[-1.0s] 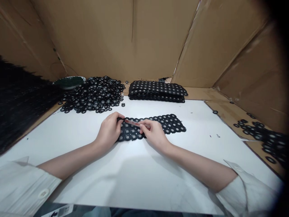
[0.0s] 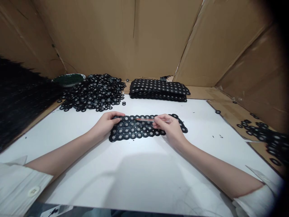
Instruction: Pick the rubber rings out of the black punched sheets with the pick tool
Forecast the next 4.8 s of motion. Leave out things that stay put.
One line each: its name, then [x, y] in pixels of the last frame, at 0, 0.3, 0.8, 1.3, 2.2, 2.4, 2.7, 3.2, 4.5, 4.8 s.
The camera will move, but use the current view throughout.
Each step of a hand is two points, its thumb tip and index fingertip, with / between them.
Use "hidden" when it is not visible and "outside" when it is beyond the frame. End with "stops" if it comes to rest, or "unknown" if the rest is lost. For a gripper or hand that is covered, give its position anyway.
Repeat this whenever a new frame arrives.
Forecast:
black punched rubber sheet: [147, 127] [147, 128] [146, 128] [149, 123] [145, 124] [144, 124] [143, 124] stops
clear and red pick tool: [151, 120] [152, 120] [149, 124] [147, 129] [152, 131] [151, 134] [149, 137] [148, 137] [142, 138] [157, 128]
left hand: [122, 119]/[125, 116] [123, 118]/[126, 117] [125, 120]/[127, 120] [130, 125]/[134, 126] [122, 116]/[124, 115] [125, 118]/[124, 116] [122, 116]/[125, 114] [122, 129]/[124, 126] [121, 130]/[123, 125] [121, 129]/[122, 123]
right hand: [155, 118]/[154, 120] [155, 119]/[155, 120] [150, 123]/[146, 124] [145, 127]/[143, 135] [150, 129]/[147, 140] [146, 132]/[145, 143] [145, 137]/[144, 146] [143, 136]/[144, 147] [139, 135]/[139, 147] [154, 125]/[153, 136]

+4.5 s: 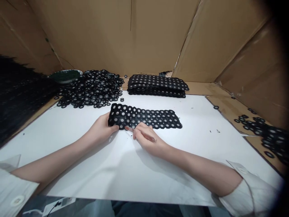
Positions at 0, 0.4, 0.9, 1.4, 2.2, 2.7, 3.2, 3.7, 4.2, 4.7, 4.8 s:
black punched rubber sheet: [144, 118] [143, 117] [137, 117] [137, 117] [136, 117] [136, 117] [138, 116] [140, 116] [139, 117] [140, 121] [140, 122]
clear and red pick tool: [140, 133] [155, 123] [190, 119] [187, 122] [188, 123] stops
left hand: [119, 126]/[121, 121] [119, 125]/[120, 119] [116, 122]/[118, 117] [118, 115]/[111, 103] [150, 111]/[149, 112] [149, 110]/[149, 112] [148, 104]/[146, 106] [141, 99]/[140, 100] [140, 98]/[138, 99] [158, 106]/[153, 109] [160, 114]/[155, 114]
right hand: [137, 130]/[137, 142] [152, 120]/[150, 131] [185, 117]/[180, 124] [183, 121]/[178, 128] [182, 121]/[177, 127] [180, 123]/[174, 127] [183, 121]/[176, 126] [182, 120]/[176, 125] [183, 119]/[175, 124] stops

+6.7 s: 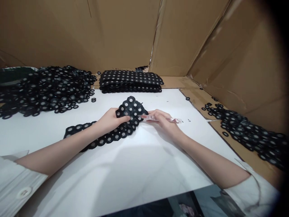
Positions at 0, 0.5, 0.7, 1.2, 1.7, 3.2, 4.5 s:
clear and red pick tool: [160, 119] [156, 121] [154, 124] [146, 127] [165, 111] [154, 113] [157, 113]
left hand: [131, 117]/[129, 118] [128, 118]/[127, 117] [128, 116]/[127, 115] [131, 113]/[129, 113] [127, 115]/[125, 113] [131, 119]/[131, 122] [134, 118]/[133, 118]
right hand: [153, 114]/[148, 120] [151, 115]/[146, 120] [148, 118]/[144, 121] [143, 122]/[141, 123] [157, 108]/[156, 112] [145, 124]/[143, 120] [157, 116]/[153, 111]

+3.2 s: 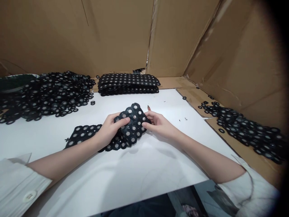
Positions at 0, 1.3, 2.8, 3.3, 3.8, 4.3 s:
clear and red pick tool: [150, 113] [153, 113] [156, 120] [147, 128] [168, 112] [161, 113]
left hand: [129, 119]/[130, 122] [132, 118]/[131, 119] [133, 118]/[132, 118] [134, 120]/[135, 117] [131, 122]/[131, 118] [130, 120]/[129, 111]
right hand: [143, 124]/[140, 120] [154, 116]/[150, 111] [153, 112]/[148, 118] [143, 119]/[143, 124] [161, 107]/[160, 110] [144, 120]/[142, 121]

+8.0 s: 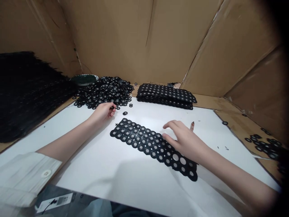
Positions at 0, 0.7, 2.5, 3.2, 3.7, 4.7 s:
left hand: [115, 104]/[117, 107] [124, 113]/[125, 112] [129, 113]/[132, 113] [132, 117]/[131, 115] [127, 116]/[127, 123] [126, 122]/[127, 125]
right hand: [163, 133]/[163, 130] [133, 125]/[134, 122] [212, 118]/[212, 115] [131, 130]/[129, 125] [135, 125]/[133, 124] [134, 128]/[132, 123]

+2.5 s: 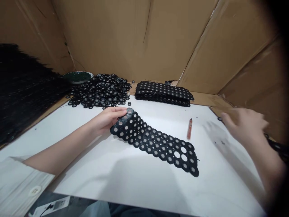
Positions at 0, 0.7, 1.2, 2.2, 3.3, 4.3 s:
left hand: [129, 112]/[132, 112] [133, 116]/[132, 114] [128, 115]/[127, 123] [127, 121]/[128, 125] [130, 117]/[134, 120] [129, 134]/[132, 134]
right hand: [210, 115]/[210, 112] [133, 130]/[130, 124] [136, 124]/[133, 123] [136, 127]/[132, 122] [137, 124]/[134, 122] [137, 122]/[137, 121]

